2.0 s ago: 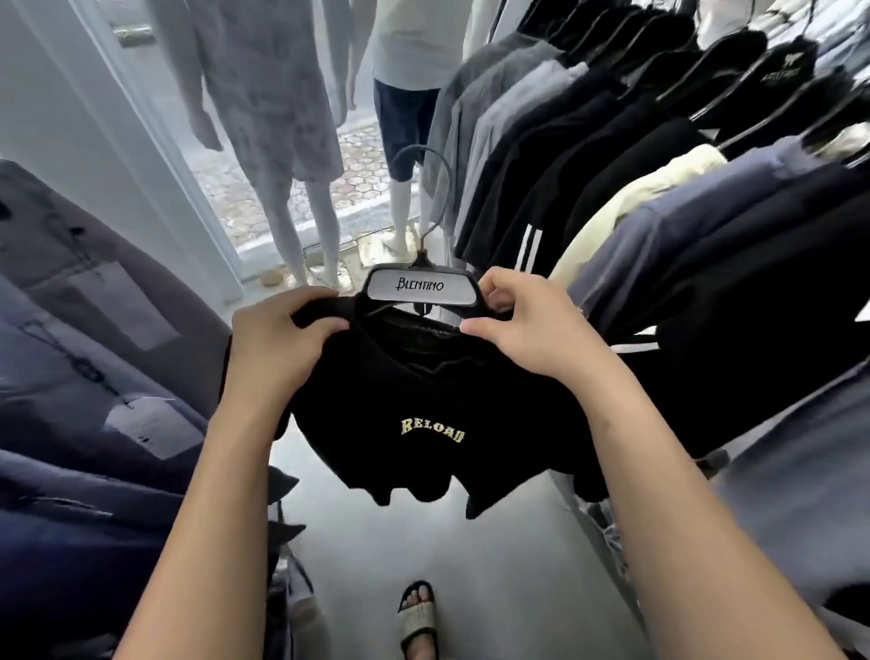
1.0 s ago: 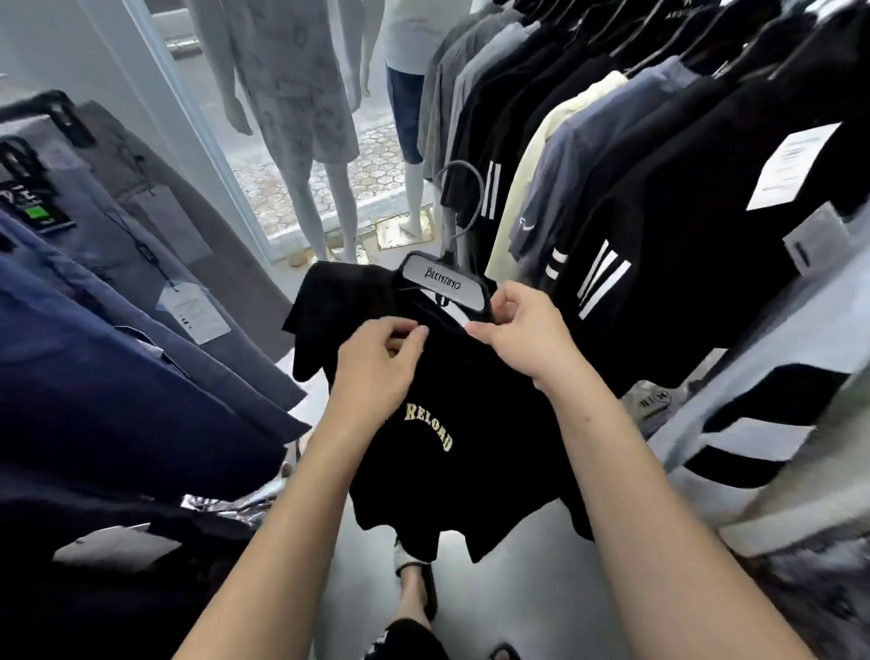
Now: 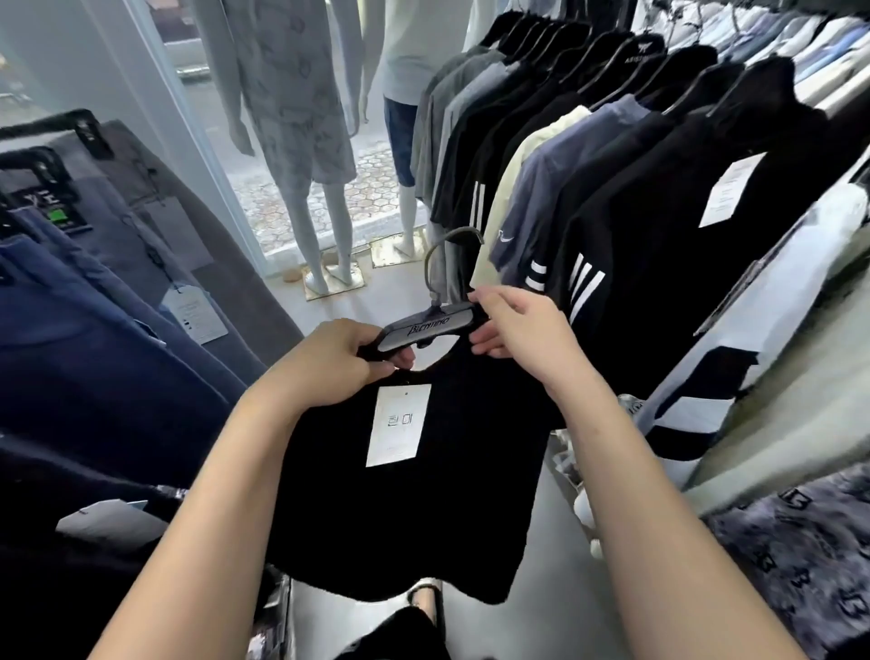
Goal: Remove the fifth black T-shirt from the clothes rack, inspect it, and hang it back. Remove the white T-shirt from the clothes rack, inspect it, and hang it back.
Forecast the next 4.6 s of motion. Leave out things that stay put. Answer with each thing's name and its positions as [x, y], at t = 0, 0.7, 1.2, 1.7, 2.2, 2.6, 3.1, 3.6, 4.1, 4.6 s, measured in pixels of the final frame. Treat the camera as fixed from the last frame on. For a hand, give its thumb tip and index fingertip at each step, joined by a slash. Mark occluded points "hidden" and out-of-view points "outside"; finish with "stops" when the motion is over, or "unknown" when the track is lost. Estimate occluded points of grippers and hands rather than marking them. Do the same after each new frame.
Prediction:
black RELOAD T-shirt on hanger: [415, 463] [525, 370] [619, 259] [659, 232] [665, 320] stops
white T-shirt with black sleeve stripes on hanger: [741, 354] [741, 354] [741, 354] [741, 354] [690, 296] [673, 287] [683, 282] [707, 273] [652, 354] [499, 440]
cream T-shirt on hanger: [802, 408] [802, 408] [802, 408] [802, 408] [802, 408] [769, 278] [795, 271] [803, 286] [812, 355] [728, 453]
left hand: [390, 368]/[414, 361] [543, 272]/[569, 260] [696, 152]/[685, 159] [751, 145]/[740, 152] [814, 156]/[846, 132] [762, 182]/[785, 154] [746, 183]/[732, 179] [794, 154]/[780, 159] [668, 275]/[673, 279] [477, 378]/[514, 358]
right hand: [475, 286]/[464, 301] [641, 193]/[618, 199] [716, 108]/[771, 67] [841, 123]/[857, 101] outside/[848, 150] outside outside outside outside [587, 343]/[575, 311]

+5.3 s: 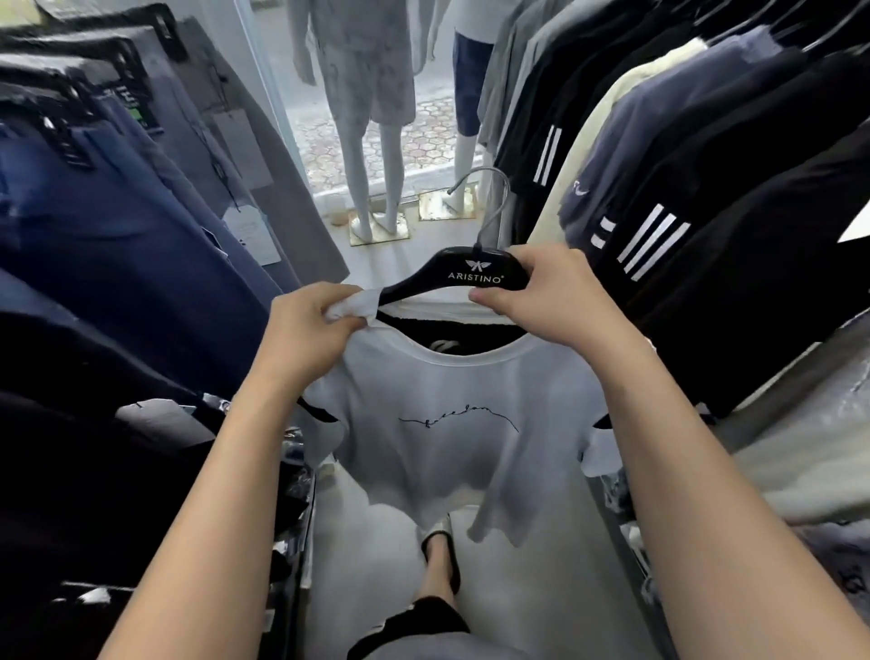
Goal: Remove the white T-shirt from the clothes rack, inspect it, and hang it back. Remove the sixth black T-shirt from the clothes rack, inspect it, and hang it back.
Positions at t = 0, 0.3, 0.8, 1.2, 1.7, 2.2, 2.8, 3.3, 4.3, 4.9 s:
white T-shirt with black sleeve stripes on hanger: [455, 415] [458, 399] [468, 398] [428, 427] [462, 433] [508, 408] [558, 371] [634, 338] [828, 238] [846, 217]
cream T-shirt on hanger: [809, 435] [809, 435] [809, 435] [809, 435] [809, 435] [809, 435] [809, 435] [809, 435] [809, 435] outside
left hand: [361, 315]/[377, 294] [359, 297]/[349, 263] [467, 327]/[467, 318] [419, 366]/[429, 344] [406, 328]/[435, 325] [466, 251]/[502, 258] [515, 209]/[572, 191] [648, 177]/[659, 185] outside outside
right hand: [473, 289]/[497, 294] [474, 276]/[503, 290] [453, 276]/[468, 297] [457, 268]/[435, 298] [520, 273]/[510, 272] [696, 236]/[630, 260] [760, 183]/[722, 197] outside/[845, 168] outside outside

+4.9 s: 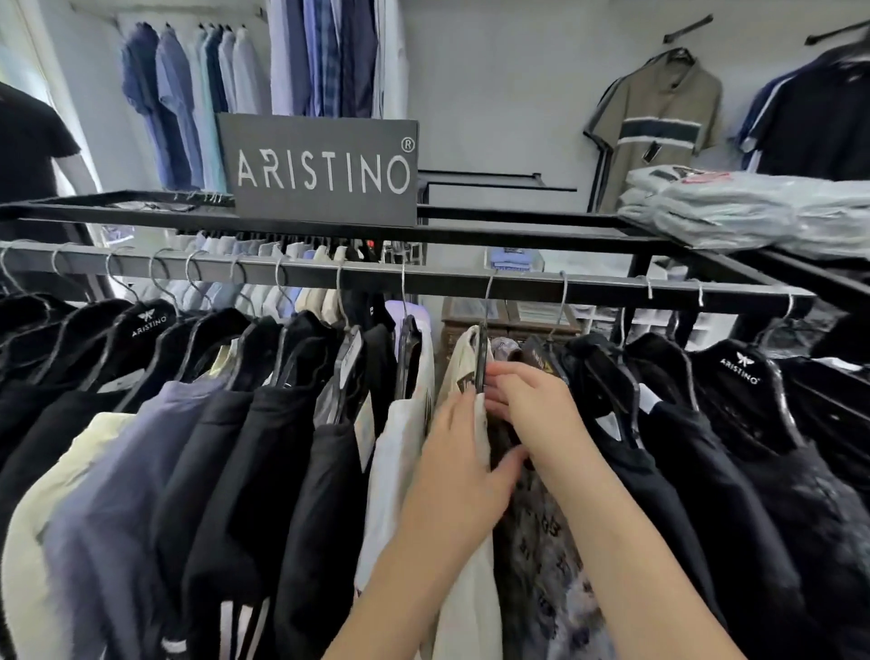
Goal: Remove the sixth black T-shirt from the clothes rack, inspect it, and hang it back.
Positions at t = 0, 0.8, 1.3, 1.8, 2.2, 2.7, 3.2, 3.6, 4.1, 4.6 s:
black Nike T-shirt on flat-top hanger: [652, 504] [652, 504] [652, 504] [652, 504] [686, 583] [616, 571] [613, 546] [613, 612] outside outside
cream T-shirt on hanger: [465, 531] [480, 500] stops
gray monogram-patterned T-shirt on hanger: [537, 558] [555, 572] [506, 560] [541, 560] [556, 532] stops
left hand: [508, 435]/[481, 373] [530, 436]/[527, 393] [511, 444]/[515, 379] [526, 452]/[535, 378] [681, 463]/[631, 389] [588, 461]/[621, 431] [597, 408]/[614, 394] [587, 482]/[584, 453] outside outside
right hand: [501, 384]/[474, 373] [547, 415]/[537, 398] [644, 407]/[622, 388] [704, 396]/[681, 396] [726, 391]/[684, 381] [728, 399]/[690, 377] [716, 403]/[689, 367] [711, 421]/[669, 403] [677, 561]/[637, 507] outside

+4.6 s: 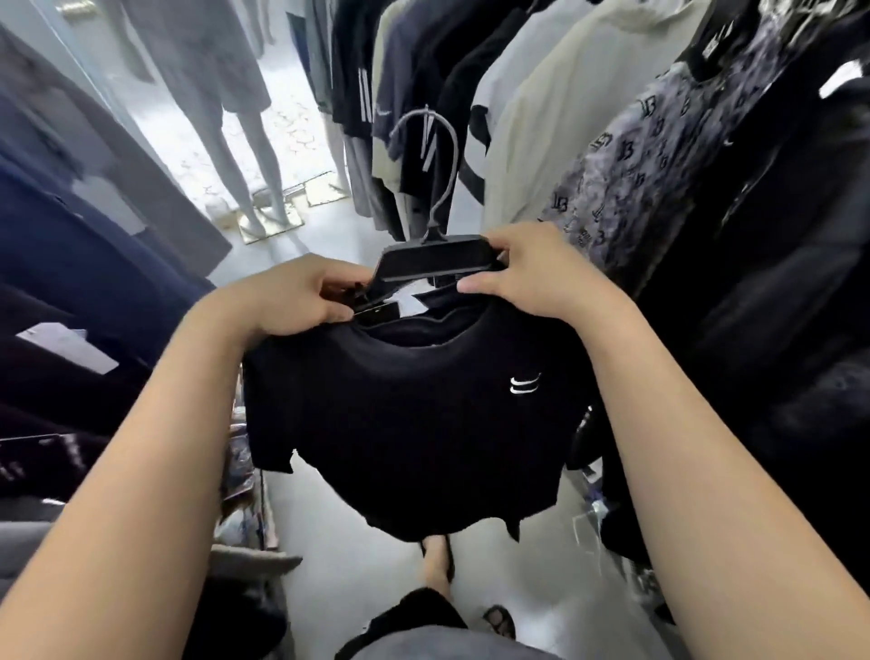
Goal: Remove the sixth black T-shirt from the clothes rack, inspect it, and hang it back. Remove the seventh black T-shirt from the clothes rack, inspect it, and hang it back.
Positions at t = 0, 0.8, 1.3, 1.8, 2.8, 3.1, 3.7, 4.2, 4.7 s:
black Nike T-shirt on flat-top hanger: [421, 408] [381, 434] [347, 443] [365, 422] [538, 290] [581, 205] [665, 105] [632, 70] outside
black Nike T-shirt on Aristino hanger: [727, 245] [727, 245] [727, 245] [727, 245] [727, 245] [727, 245] [727, 245] [719, 184] [680, 194]
left hand: [352, 318]/[399, 290] [394, 375]/[394, 334] [309, 373]/[316, 339] [279, 362]/[308, 355] [502, 202]/[531, 195] [643, 126]/[655, 119] [735, 86]/[768, 79] [714, 81]/[751, 16] [839, 70]/outside
right hand: [460, 286]/[457, 271] [369, 322]/[380, 324] [326, 327]/[322, 323] [592, 185]/[653, 199] [649, 71]/[634, 110] [723, 15]/[720, 25] [765, 3]/[761, 26] outside outside/[846, 51]

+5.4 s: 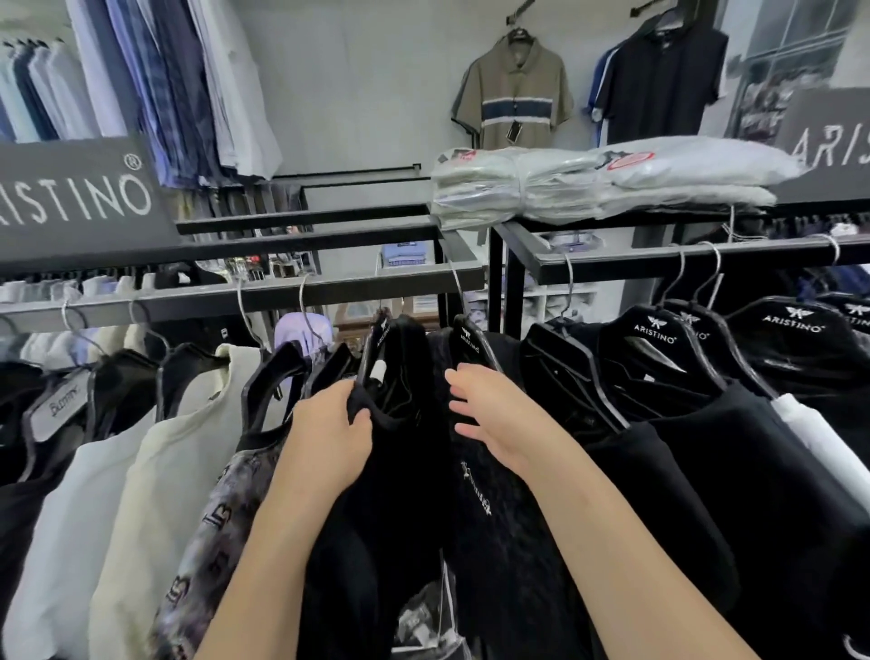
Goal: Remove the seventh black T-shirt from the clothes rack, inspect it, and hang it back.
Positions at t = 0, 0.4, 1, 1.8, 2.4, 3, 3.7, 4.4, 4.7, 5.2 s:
black Nike T-shirt on Aristino hanger: [374, 510] [383, 536] outside outside outside outside outside outside [438, 541] [409, 510]
dark mottled T-shirt on hanger: [503, 531] [503, 531] [503, 531] [503, 531] [503, 531] [503, 531] [503, 531] [503, 531] [503, 531] [462, 516]
left hand: [362, 406]/[368, 404] [375, 447]/[374, 432] outside unknown
right hand: [448, 375]/[456, 367] [430, 386]/[441, 374] [392, 561]/[355, 527] outside outside outside outside/[285, 630] [402, 457]/[371, 454] [452, 341]/[439, 335] [442, 348]/[459, 347]

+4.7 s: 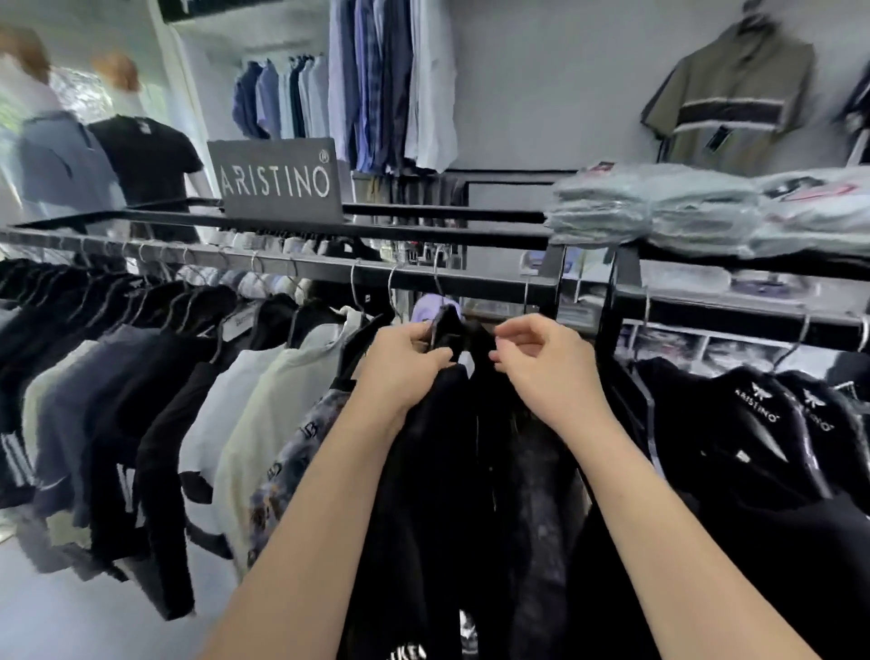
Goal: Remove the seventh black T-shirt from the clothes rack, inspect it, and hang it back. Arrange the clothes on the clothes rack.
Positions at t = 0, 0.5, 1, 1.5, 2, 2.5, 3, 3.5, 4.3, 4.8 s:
black Nike T-shirt on Aristino hanger: [421, 504] [429, 483] [420, 505] [415, 507] [424, 514] [481, 424] [481, 424] [481, 424] [481, 424] hidden
dark mottled T-shirt on hanger: [537, 517] [485, 507] [533, 537] [540, 542] [528, 541] [523, 435] hidden hidden hidden hidden
left hand: [452, 358]/[456, 353] [466, 363]/[466, 334] [456, 360]/[456, 334] [449, 360]/[446, 332] [454, 404]/[454, 377] [336, 375]/[352, 356] outside outside [71, 342]/[102, 334] outside
right hand: [501, 347]/[491, 338] [502, 353]/[522, 357] [533, 362]/[528, 365] [540, 362]/[535, 366] [513, 364]/[531, 352] [370, 366]/[363, 358] [103, 243]/[86, 241] [89, 189]/[100, 210] [55, 342]/[85, 332] outside/[10, 320]

